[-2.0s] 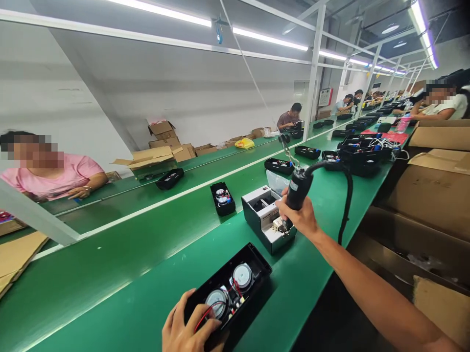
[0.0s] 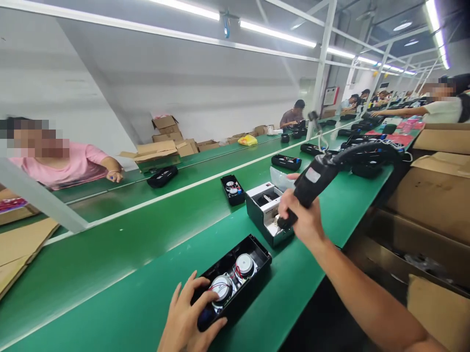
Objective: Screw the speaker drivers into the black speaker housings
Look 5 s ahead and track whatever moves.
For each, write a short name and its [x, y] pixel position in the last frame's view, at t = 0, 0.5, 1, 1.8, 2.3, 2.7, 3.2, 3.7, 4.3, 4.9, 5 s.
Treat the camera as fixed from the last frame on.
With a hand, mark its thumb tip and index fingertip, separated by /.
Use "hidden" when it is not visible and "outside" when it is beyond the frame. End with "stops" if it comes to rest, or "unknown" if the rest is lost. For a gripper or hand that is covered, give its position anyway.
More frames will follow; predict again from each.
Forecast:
black electric screwdriver: [305, 190] [297, 212] [288, 233] [289, 232] [301, 232] [301, 231] [302, 230] [303, 229] [301, 232] [299, 235] [297, 235]
left hand: [215, 311]/[214, 295] [240, 292]/[243, 281] [244, 292]/[248, 280] [247, 290]/[247, 278] [242, 284]/[249, 283] [241, 285]/[250, 284] [240, 286]/[250, 280] [240, 286]/[249, 281] [243, 285]/[250, 283] [246, 286]/[250, 282] [252, 290]/[247, 274]
right hand: [281, 196]/[286, 185] [278, 217]/[280, 205] [262, 249]/[267, 234] [265, 245]/[269, 234] [280, 238]/[284, 231] [282, 239]/[284, 232] [282, 238]/[284, 230] [283, 236]/[286, 230] [279, 241]/[282, 232] [274, 247]/[277, 235] [270, 246]/[274, 235]

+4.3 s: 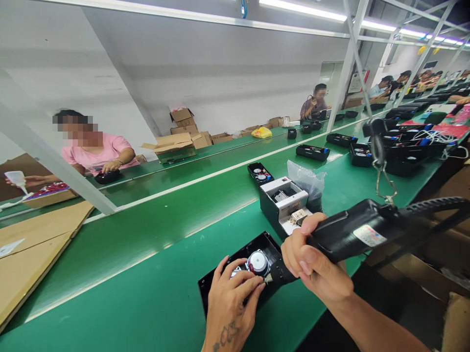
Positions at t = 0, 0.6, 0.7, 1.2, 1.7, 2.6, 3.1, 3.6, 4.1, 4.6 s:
black speaker housing with two drivers: [245, 274] [245, 274] [245, 274] [245, 276] [244, 274] hidden hidden [195, 213] [177, 197] [177, 197]
black electric screwdriver: [335, 240] [331, 243] [327, 242] [311, 240] [299, 245] [331, 227] [301, 205] [308, 210] stops
left hand: [256, 283]/[264, 283] [259, 284]/[264, 282] [265, 289]/[261, 272] [255, 290]/[261, 286] [256, 288]/[262, 277] unknown
right hand: [306, 248]/[310, 237] [298, 254]/[302, 240] [293, 251]/[297, 239] [280, 249]/[285, 239] [268, 255]/[274, 245] [296, 230]/[298, 219] [303, 245]/[308, 228] [289, 269]/[287, 272] [287, 271]/[287, 279] [264, 258]/[269, 266]

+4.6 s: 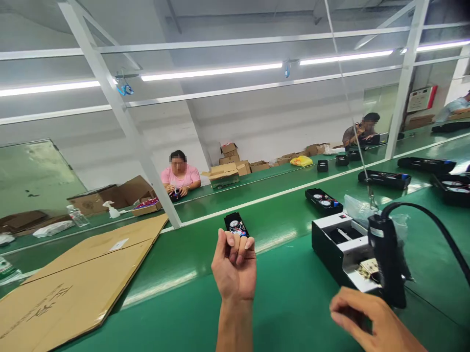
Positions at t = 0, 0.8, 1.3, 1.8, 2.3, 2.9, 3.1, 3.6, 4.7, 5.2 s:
left hand: [222, 230]/[228, 248] [244, 233]/[241, 235] [256, 234]/[251, 237] [243, 231]/[241, 233] [248, 233]/[243, 233] [257, 233]/[251, 232] [263, 233]/[254, 231] [254, 228]/[256, 227] [248, 228]/[253, 226] [275, 234]/[265, 227]
right hand: [332, 313]/[340, 329] [258, 251]/[248, 255] [267, 261]/[272, 273] [257, 255]/[247, 257] [259, 250]/[249, 247] [279, 234]/[271, 232] [277, 237]/[268, 234] [279, 237]/[273, 241] [277, 231]/[270, 233] [275, 236]/[278, 247]

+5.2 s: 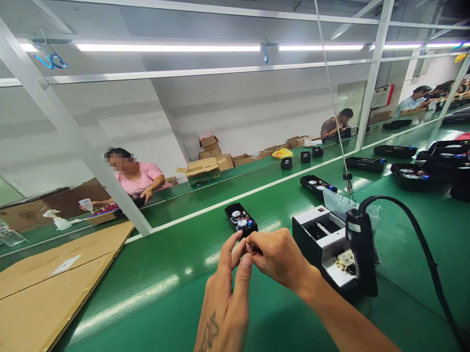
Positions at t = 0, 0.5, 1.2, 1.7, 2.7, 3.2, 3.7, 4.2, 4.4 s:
left hand: [249, 248]/[241, 234] [231, 243]/[232, 232] [239, 245]/[235, 233] [225, 243]/[229, 232] [207, 241]/[222, 230] [217, 245]/[236, 228] [211, 243]/[236, 227] [229, 247]/[242, 231] [254, 253]/[252, 232]
right hand: [252, 241]/[256, 255] [253, 243]/[246, 250] [254, 242]/[254, 252] [254, 240]/[250, 248] [253, 234]/[252, 240] [259, 236]/[265, 251] [258, 236]/[262, 251] [256, 237]/[255, 247] [255, 239]/[264, 251]

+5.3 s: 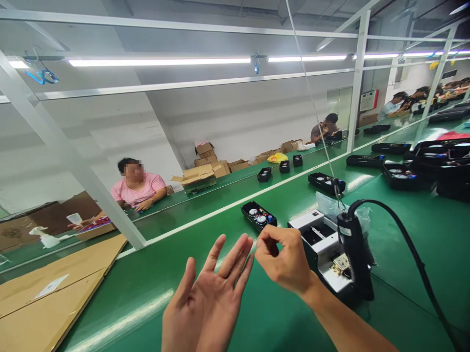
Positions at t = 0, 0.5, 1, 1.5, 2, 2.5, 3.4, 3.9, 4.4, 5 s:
left hand: [196, 254]/[224, 234] [191, 257]/[220, 233] [194, 256]/[220, 235] [193, 259]/[219, 233] [225, 300]/[237, 291] outside [162, 272]/[197, 232] [165, 269]/[193, 234] [210, 254]/[218, 239] [260, 267]/[252, 247]
right hand: [260, 245]/[271, 257] [249, 239]/[241, 234] [246, 245]/[244, 261] [249, 248]/[255, 267] [251, 251]/[245, 250] unknown

